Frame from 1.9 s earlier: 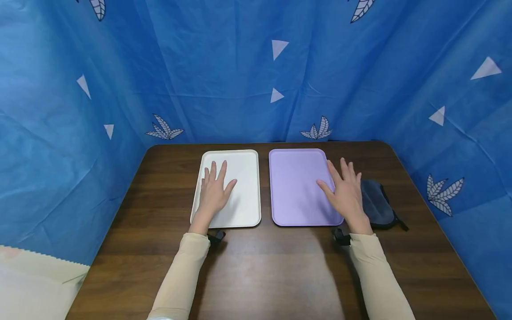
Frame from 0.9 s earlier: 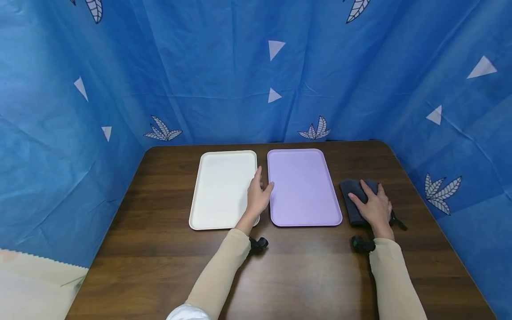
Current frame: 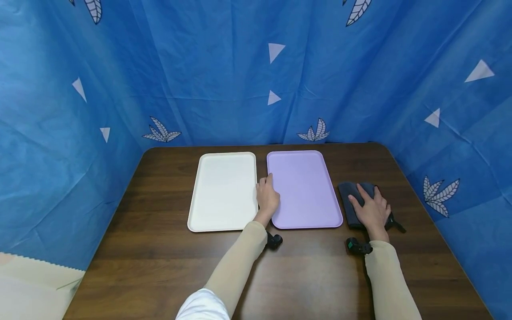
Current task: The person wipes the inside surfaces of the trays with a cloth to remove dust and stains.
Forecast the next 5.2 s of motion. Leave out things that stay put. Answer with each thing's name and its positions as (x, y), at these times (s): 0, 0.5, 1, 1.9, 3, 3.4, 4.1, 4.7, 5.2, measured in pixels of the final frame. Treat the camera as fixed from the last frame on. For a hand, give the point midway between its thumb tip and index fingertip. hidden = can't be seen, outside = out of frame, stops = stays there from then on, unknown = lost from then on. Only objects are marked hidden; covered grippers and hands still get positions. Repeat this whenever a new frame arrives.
purple tray: (302, 188) (303, 189) (302, 190) (294, 185) (292, 183) (293, 184) (297, 185) stops
dark gray cloth: (361, 204) (361, 204) (360, 203) (361, 194) (321, 150) (315, 149) (301, 149) (279, 153) (277, 155)
left hand: (271, 183) (267, 180) (273, 182) (263, 181) (256, 179) (258, 178) (261, 179) stops
right hand: (358, 190) (358, 190) (357, 192) (369, 182) (332, 136) (324, 135) (305, 135) (279, 141) (277, 142)

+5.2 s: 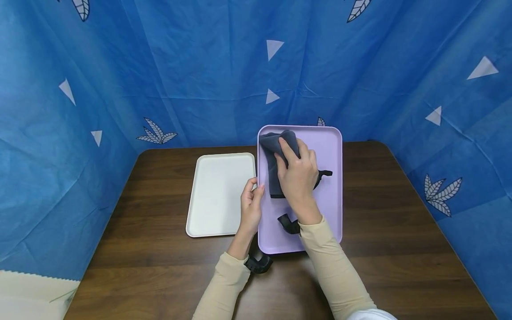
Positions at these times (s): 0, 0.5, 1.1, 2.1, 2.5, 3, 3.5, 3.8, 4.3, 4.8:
dark gray cloth: (282, 163) (293, 162) (314, 163) (315, 164) (303, 166) (292, 167) (280, 171) (280, 171) (289, 171) (306, 171)
right hand: (277, 144) (291, 143) (316, 144) (317, 145) (304, 147) (289, 150) (274, 154) (274, 154) (285, 153) (305, 153)

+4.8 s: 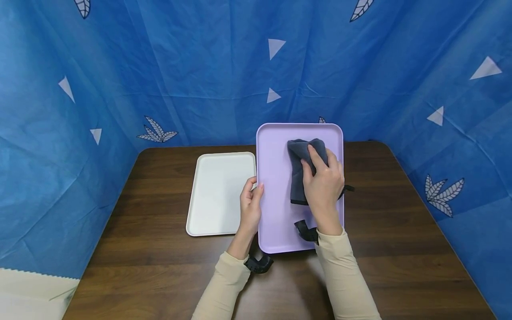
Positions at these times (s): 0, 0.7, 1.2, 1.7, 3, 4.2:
dark gray cloth: (307, 171) (321, 171) (318, 172) (309, 173) (284, 179) (316, 177)
right hand: (307, 152) (323, 153) (320, 153) (310, 155) (279, 162) (317, 158)

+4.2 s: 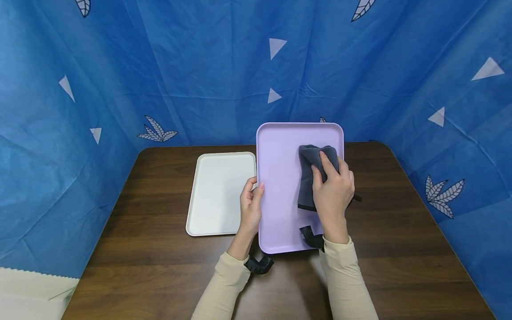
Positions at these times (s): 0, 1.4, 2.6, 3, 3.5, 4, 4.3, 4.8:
dark gray cloth: (317, 177) (312, 179) (284, 185) (285, 184) (293, 183) (308, 184) (317, 184) (321, 184)
right hand: (318, 158) (313, 161) (279, 167) (280, 167) (291, 165) (309, 165) (320, 165) (323, 166)

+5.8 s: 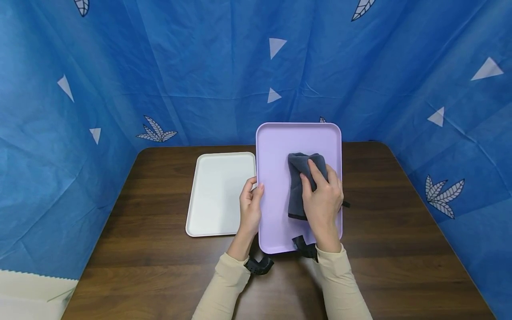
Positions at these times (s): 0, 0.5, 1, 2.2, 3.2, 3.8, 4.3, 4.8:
dark gray cloth: (306, 186) (293, 188) (281, 192) (304, 190) (320, 190) (314, 192) (301, 193) (289, 196)
right hand: (307, 167) (291, 171) (276, 175) (302, 172) (322, 173) (315, 174) (300, 176) (284, 179)

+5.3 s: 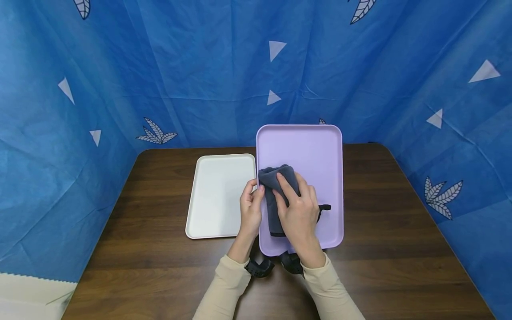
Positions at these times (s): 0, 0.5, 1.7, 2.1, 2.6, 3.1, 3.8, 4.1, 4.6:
dark gray cloth: (282, 199) (291, 198) (321, 199) (318, 199) (307, 202) (291, 203) (286, 204) (290, 204) (306, 203)
right hand: (276, 183) (287, 182) (322, 181) (319, 182) (307, 184) (287, 186) (279, 188) (285, 188) (305, 186)

